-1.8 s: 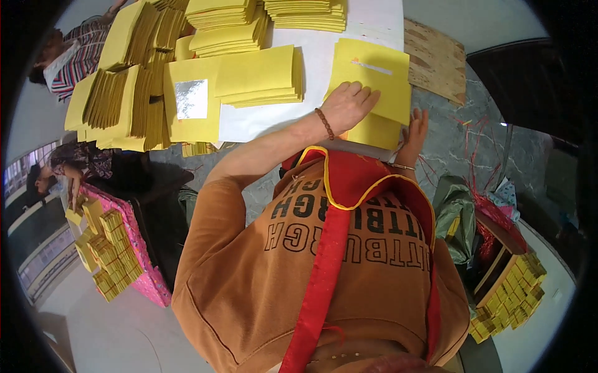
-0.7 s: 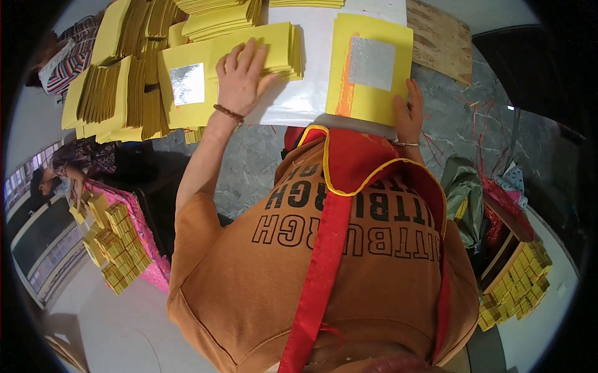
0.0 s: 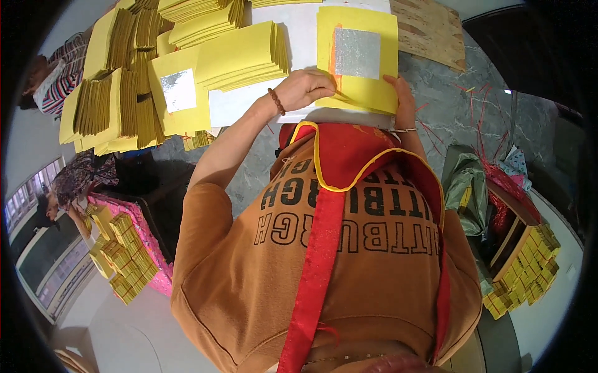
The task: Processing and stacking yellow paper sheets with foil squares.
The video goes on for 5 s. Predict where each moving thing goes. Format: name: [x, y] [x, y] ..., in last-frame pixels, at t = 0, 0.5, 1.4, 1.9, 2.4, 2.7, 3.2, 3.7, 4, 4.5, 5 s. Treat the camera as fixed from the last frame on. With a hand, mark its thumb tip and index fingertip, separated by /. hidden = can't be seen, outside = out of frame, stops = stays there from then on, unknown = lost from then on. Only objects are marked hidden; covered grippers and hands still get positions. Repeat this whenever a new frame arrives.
left hand: [332, 94]/[331, 90] [328, 81]/[326, 84] [327, 102]/[349, 93] [320, 109]/[345, 88] [329, 82]/[326, 75] [323, 81]/[335, 62] [322, 92]/[324, 86] [323, 65]/[319, 63] [332, 73]/[325, 49] [357, 101]/[364, 73] [349, 90]/[359, 66]
right hand: [397, 81]/[384, 77] [385, 96]/[386, 78] [382, 90]/[386, 77] [384, 84]/[385, 75] [386, 88]/[388, 76] [387, 85]/[389, 75] [380, 102]/[380, 93] [379, 74]/[392, 57] [379, 75]/[390, 62] [366, 84]/[380, 71] [391, 88]/[390, 79]

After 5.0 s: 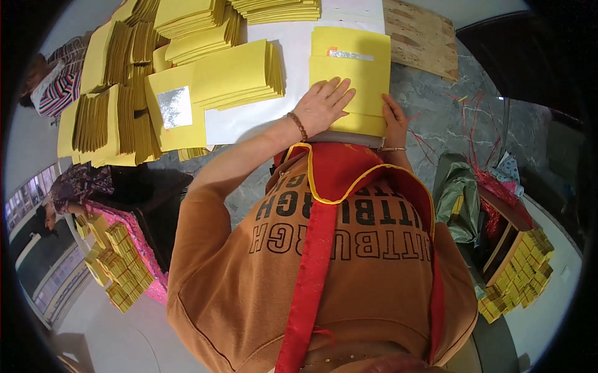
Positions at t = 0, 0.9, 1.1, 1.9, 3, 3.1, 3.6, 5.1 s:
folded yellow paper bundle: [349, 87] [236, 69] [234, 68] stops
left hand: [342, 110]/[352, 87] [220, 89]/[234, 64] [232, 94]/[234, 67] [264, 98]/[263, 64] [318, 110]/[319, 109] [318, 110]/[319, 108] [317, 106]/[319, 106] [317, 127]/[333, 113]
right hand: [383, 106]/[382, 96] [394, 98]/[393, 90] [392, 102]/[391, 93] [382, 107]/[385, 96] [398, 103]/[378, 100] [398, 103]/[378, 100] [375, 118]/[378, 99] [375, 106]/[379, 97]

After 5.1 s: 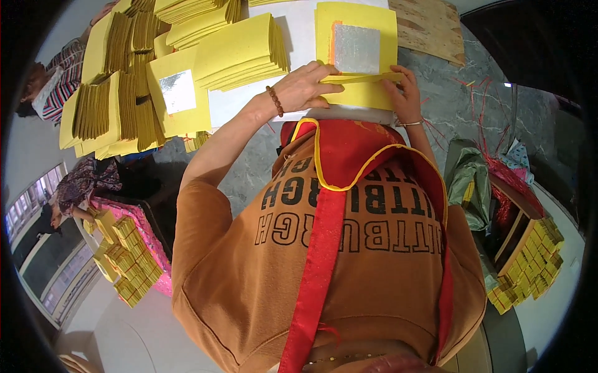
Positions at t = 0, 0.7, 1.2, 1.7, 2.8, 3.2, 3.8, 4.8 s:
folded yellow paper bundle: [355, 51] [355, 50] [356, 75] [355, 65] [354, 68] [357, 69] [349, 51] [253, 53]
left hand: [324, 105]/[341, 89] [323, 75]/[327, 56] [316, 95]/[322, 87] [320, 69]/[314, 69] [359, 111]/[365, 78] [352, 95]/[367, 77] [321, 63]/[339, 39] [224, 71]/[214, 73]
right hand: [384, 82]/[387, 74] [387, 83]/[391, 74] [383, 106]/[382, 94] [382, 78]/[390, 62] [375, 84]/[384, 71] [390, 88]/[389, 77] [418, 60]/[416, 47] [272, 54]/[276, 45]

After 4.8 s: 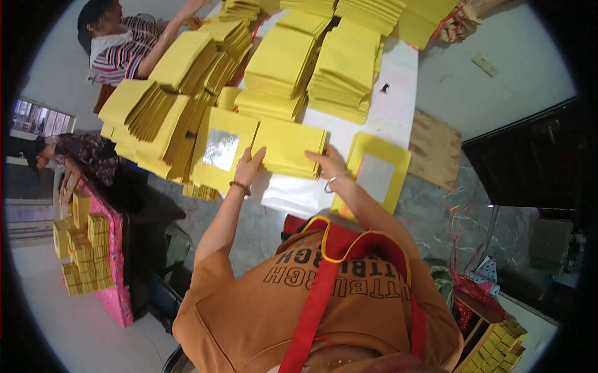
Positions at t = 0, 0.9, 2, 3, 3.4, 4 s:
stack of folded yellow paper: [289, 148] [291, 155] [294, 155] [333, 150] [327, 154] [324, 154]
left hand: [265, 151]/[253, 146] [270, 164]/[265, 146] [281, 178]/[276, 154] [299, 152]/[296, 127] [299, 145]/[291, 128] [301, 141]/[290, 132]
right hand: [307, 154]/[312, 147] [310, 158]/[315, 138] [309, 177]/[325, 130] [355, 151]/[334, 143] [350, 156]/[330, 151] [349, 156]/[328, 152]

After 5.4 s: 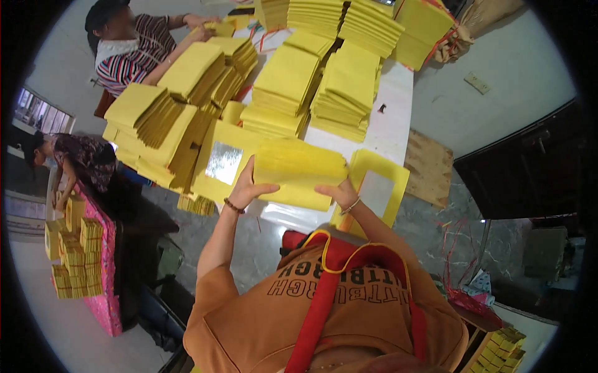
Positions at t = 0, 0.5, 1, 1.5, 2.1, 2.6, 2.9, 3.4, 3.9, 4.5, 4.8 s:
stack of folded yellow paper: [298, 173] [303, 167] [299, 172] [302, 172] [300, 169] [321, 145] [300, 81] [296, 24] [301, 26] stops
left hand: [278, 190]/[270, 151] [295, 186]/[297, 145] [277, 198]/[266, 140] [298, 199]/[281, 155] [297, 187]/[280, 156] [309, 180]/[291, 131] [282, 84]/[280, 70] [285, 16]/[285, 18] [293, 18]/[284, 29] [293, 19]/[277, 46] [287, 17]/[269, 40]
right hand: [314, 190]/[320, 157] [304, 191]/[313, 143] [307, 187]/[314, 149] [309, 195]/[319, 145] [310, 190]/[317, 148] [326, 176]/[333, 129] [356, 133]/[352, 104] [372, 148]/[370, 139] [362, 152]/[361, 144] [357, 155]/[356, 146] [356, 157]/[356, 149]

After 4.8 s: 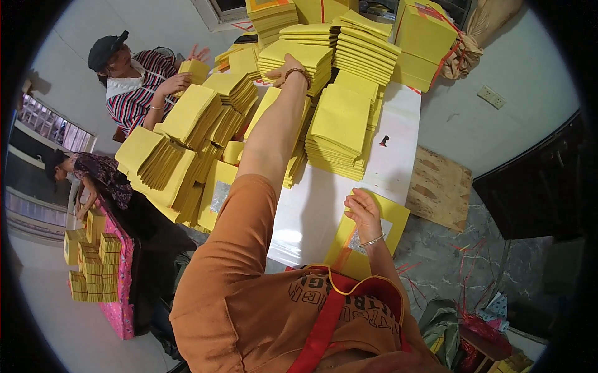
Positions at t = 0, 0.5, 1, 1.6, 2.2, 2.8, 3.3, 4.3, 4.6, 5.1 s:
left hand: [282, 52]/[269, 76] [296, 51]/[257, 53] [299, 65]/[286, 50] [349, 229]/[343, 206] [354, 234]/[349, 213] [337, 267]/[349, 254] [340, 263]/[343, 256] [330, 257]/[344, 255] [331, 264]/[344, 259] [334, 262]/[343, 256]

